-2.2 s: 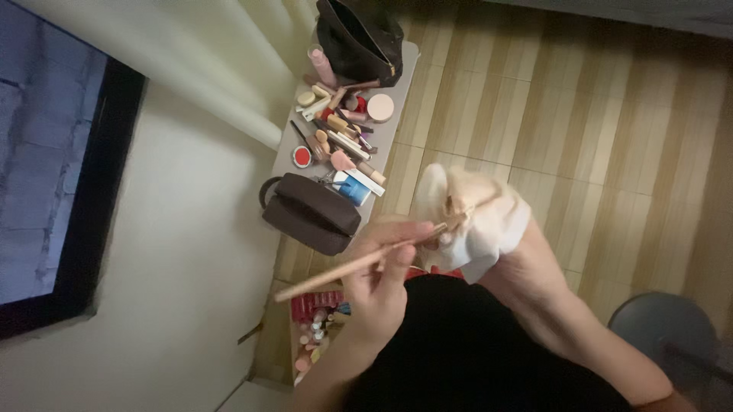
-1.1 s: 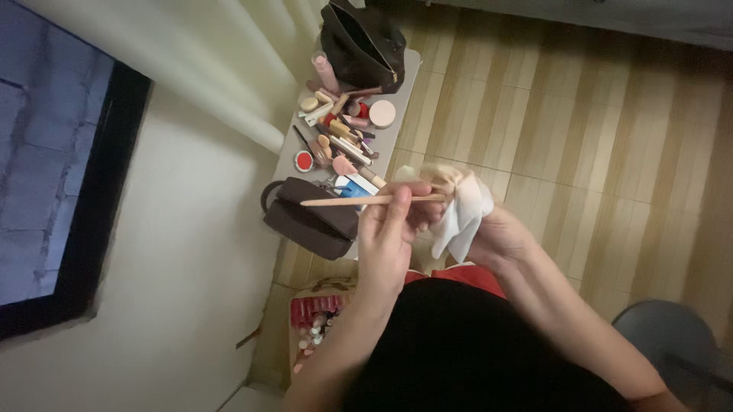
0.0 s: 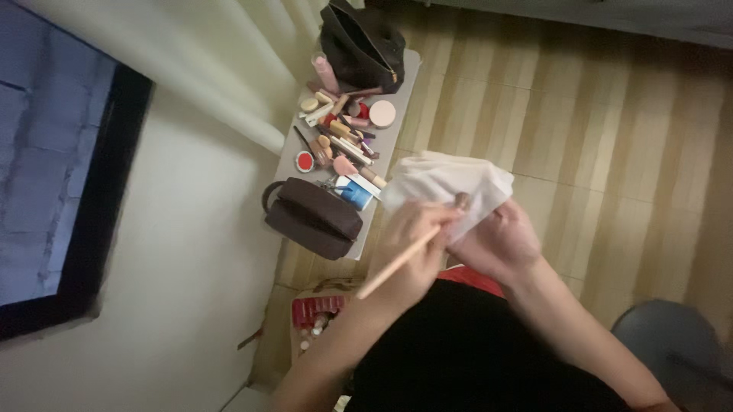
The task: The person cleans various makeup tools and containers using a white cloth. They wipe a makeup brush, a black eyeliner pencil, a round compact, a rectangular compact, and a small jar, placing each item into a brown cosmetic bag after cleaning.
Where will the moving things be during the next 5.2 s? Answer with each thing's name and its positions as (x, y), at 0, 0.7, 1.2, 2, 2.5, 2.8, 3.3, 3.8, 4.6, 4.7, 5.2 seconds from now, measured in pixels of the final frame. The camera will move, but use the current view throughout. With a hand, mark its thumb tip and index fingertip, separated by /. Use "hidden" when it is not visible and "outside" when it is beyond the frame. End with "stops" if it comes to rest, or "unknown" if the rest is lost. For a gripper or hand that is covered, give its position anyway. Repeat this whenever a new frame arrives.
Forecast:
stained white cloth wipe: (451, 187) (449, 187) (458, 199) (451, 199) (450, 199) (469, 201) (598, 239) (564, 359) outside outside outside
peach-handled makeup brush: (412, 250) (422, 264) (398, 266) (365, 249) (333, 201) (360, 236) (496, 336) outside outside outside outside
left hand: (458, 225)/(456, 217) (469, 237)/(457, 226) (446, 230)/(439, 219) (419, 211)/(412, 203) (347, 191)/(378, 194) (362, 227)/(391, 222) (484, 328)/(512, 333) outside outside outside outside
right hand: (487, 173)/(437, 179) (488, 190)/(452, 204) (485, 193)/(428, 192) (485, 186)/(425, 181) (493, 177)/(428, 175) (520, 177)/(452, 176) (572, 246)/(560, 217) (548, 376)/(522, 353) outside outside outside

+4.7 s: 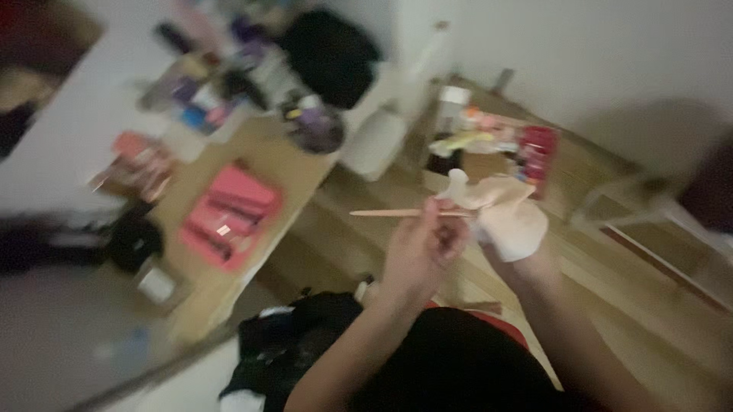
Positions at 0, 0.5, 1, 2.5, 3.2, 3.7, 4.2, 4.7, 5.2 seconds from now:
stained white cloth wipe: (504, 213) (418, 175) (490, 184) outside outside outside outside outside outside
peach-handled makeup brush: (412, 213) (278, 193) hidden hidden hidden hidden hidden hidden hidden
left hand: (427, 200)/(456, 208) (287, 199)/(282, 195) (271, 199)/(250, 191) (727, 357)/(714, 350) outside outside outside outside outside
right hand: (496, 210)/(490, 188) (439, 153)/(419, 151) (502, 150)/(483, 149) outside outside outside outside outside outside

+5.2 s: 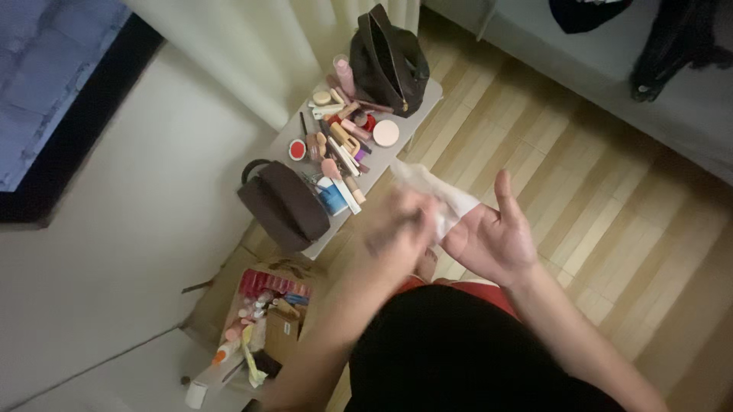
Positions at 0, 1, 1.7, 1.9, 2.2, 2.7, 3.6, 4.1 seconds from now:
stained white cloth wipe: (439, 197) (445, 208) (444, 211) (446, 206) (447, 202) (458, 190) (455, 195) (476, 178)
black-handled makeup brush: (399, 228) (397, 204) (387, 198) (390, 205) (393, 190) (409, 209) (401, 180) (388, 181)
left hand: (430, 198)/(421, 198) (435, 199)/(423, 200) (427, 196)/(417, 199) (427, 191)/(416, 194) (430, 195)/(424, 199) (448, 203)/(438, 203) (438, 188)/(431, 191) (403, 186)/(414, 183)
right hand: (509, 170)/(419, 182) (510, 180)/(426, 184) (511, 180)/(425, 187) (514, 178)/(425, 182) (517, 174)/(428, 177) (531, 169)/(437, 169) (531, 174)/(439, 172) (570, 166)/(477, 152)

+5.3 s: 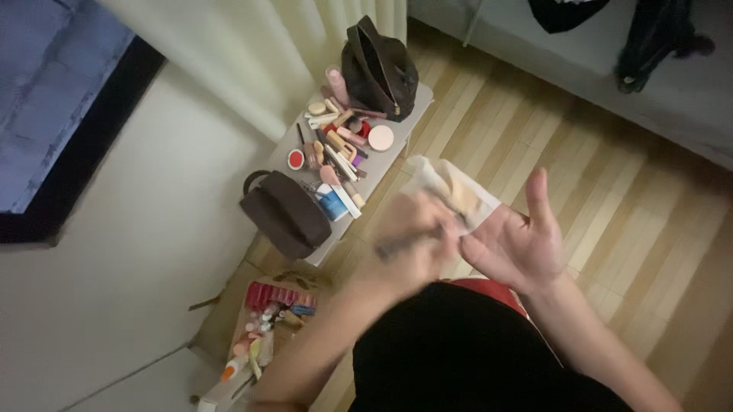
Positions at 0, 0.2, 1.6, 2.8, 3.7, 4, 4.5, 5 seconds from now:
stained white cloth wipe: (455, 192) (454, 192) (452, 196) (454, 193) (459, 190) (468, 187) (458, 164) (489, 176)
black-handled makeup brush: (417, 238) (425, 250) (398, 223) (375, 206) (400, 237) (391, 201) (477, 200) (536, 230)
left hand: (443, 210)/(430, 204) (454, 220)/(442, 214) (433, 198)/(420, 198) (430, 205)/(420, 203) (438, 228)/(434, 205) (421, 198)/(412, 197) (480, 215)/(465, 196) (531, 258)/(504, 251)
right hand: (547, 166)/(434, 176) (550, 168)/(441, 173) (550, 170)/(440, 176) (557, 161)/(443, 166) (565, 160)/(447, 163) (571, 156)/(457, 161) (557, 166)/(452, 160) (541, 158)/(495, 161)

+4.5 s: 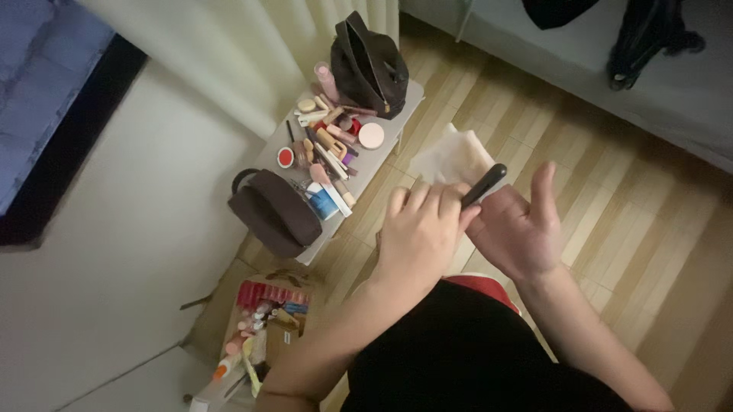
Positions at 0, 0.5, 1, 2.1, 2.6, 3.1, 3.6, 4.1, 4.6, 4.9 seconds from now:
stained white cloth wipe: (454, 159) (484, 171) (486, 205) (488, 212) (486, 212) (497, 215) (503, 209) (498, 215) (495, 208) (495, 202)
black-handled makeup brush: (472, 196) (531, 226) (446, 195) (411, 167) (398, 174) (373, 156) (406, 232) (423, 227) (427, 220) (436, 253)
left hand: (475, 211)/(461, 191) (526, 255)/(499, 247) (481, 206)/(467, 198) (452, 182)/(444, 185) (453, 188)/(443, 184) (383, 153)/(406, 157) (456, 219)/(448, 209) (471, 205)/(465, 199) (460, 195)/(450, 193) (473, 228)/(468, 228)
right hand: (554, 162)/(448, 154) (537, 152)/(490, 156) (532, 153)/(453, 157) (536, 162)/(462, 162) (532, 162)/(460, 164) (558, 165)/(473, 161) (575, 164)/(478, 158) (561, 169)/(474, 169) (559, 162)/(471, 162) (564, 158)/(472, 158)

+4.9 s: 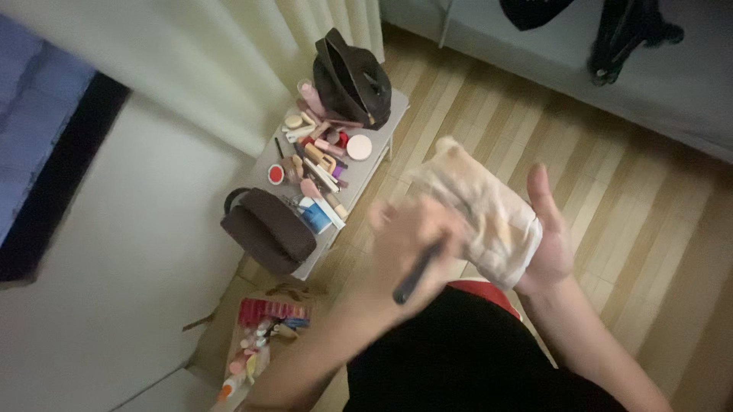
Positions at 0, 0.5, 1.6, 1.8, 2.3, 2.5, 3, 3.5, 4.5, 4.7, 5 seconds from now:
stained white cloth wipe: (481, 209) (483, 208) (496, 224) (492, 228) (483, 240) (476, 238) (471, 233) (434, 247) outside outside outside
black-handled makeup brush: (425, 263) (437, 257) (440, 298) (437, 288) (415, 280) (396, 296) (397, 225) (360, 275) outside outside outside
left hand: (460, 236)/(454, 237) (470, 243)/(463, 243) (482, 264)/(488, 258) (473, 258)/(469, 249) (432, 243)/(424, 240) (419, 252)/(410, 247) (421, 210)/(419, 213) (380, 249)/(376, 247) outside outside outside
right hand: (544, 163)/(456, 168) (545, 166)/(458, 164) (557, 173)/(465, 179) (545, 176)/(457, 183) (529, 182)/(445, 206) (519, 184)/(441, 207) (506, 181)/(439, 203) (461, 192)/(398, 217) (311, 372)/outside outside outside

